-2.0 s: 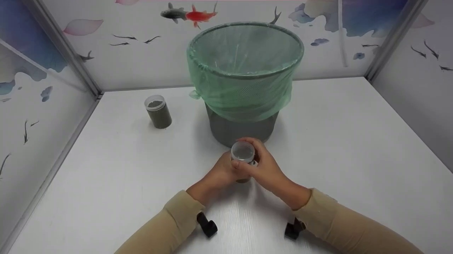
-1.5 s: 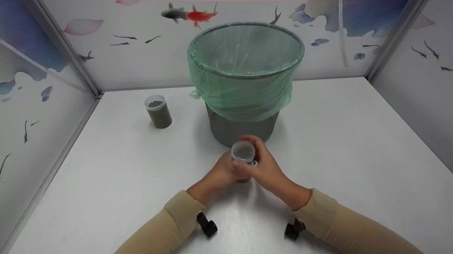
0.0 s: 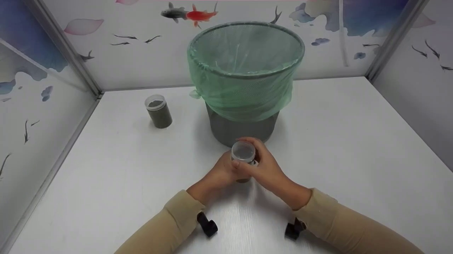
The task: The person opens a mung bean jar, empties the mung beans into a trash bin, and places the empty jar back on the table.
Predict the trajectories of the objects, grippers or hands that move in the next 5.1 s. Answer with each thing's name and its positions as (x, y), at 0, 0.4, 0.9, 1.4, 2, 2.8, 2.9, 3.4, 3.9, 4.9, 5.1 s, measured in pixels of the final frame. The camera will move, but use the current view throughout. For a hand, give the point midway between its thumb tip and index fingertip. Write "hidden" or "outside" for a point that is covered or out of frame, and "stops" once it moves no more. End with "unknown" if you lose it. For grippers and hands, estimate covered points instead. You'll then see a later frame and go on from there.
translucent plastic jar lid: (243, 150) (243, 150) (243, 150) (244, 150) (243, 150) (243, 150) (243, 150) (243, 150) (244, 147) (268, 128) (273, 131)
right hand: (238, 152) (241, 150) (242, 152) (241, 152) (239, 151) (242, 152) (242, 152) (241, 152) (242, 148) (263, 127) (270, 131)

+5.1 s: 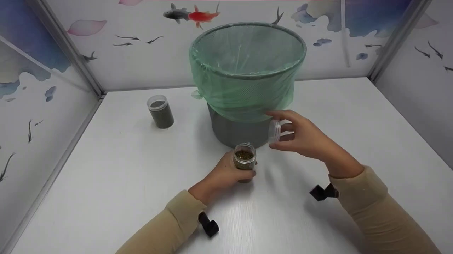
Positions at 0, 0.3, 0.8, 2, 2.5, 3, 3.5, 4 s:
clear mung bean jar: (244, 163) (244, 163) (245, 163) (245, 163) (245, 163) (244, 163) (242, 162) (212, 133)
translucent plastic jar lid: (275, 132) (290, 134) (317, 133) (338, 130) (338, 131) hidden hidden hidden
left hand: (258, 166) (258, 166) (258, 165) (258, 166) (259, 166) (259, 166) (256, 165) (227, 132)
right hand: (271, 131) (287, 138) (317, 134) (337, 130) (344, 100) (314, 69) (283, 75) (285, 77)

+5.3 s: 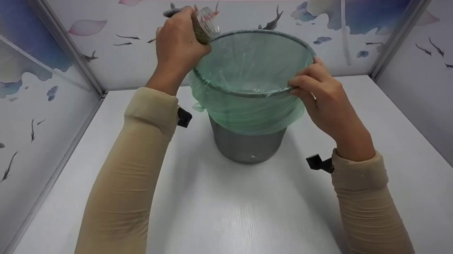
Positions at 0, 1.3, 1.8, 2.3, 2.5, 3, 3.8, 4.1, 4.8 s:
clear mung bean jar: (197, 28) (198, 37) (199, 40) stops
left hand: (206, 34) (207, 37) (210, 38) (210, 37) (212, 37) (212, 36) (213, 36) stops

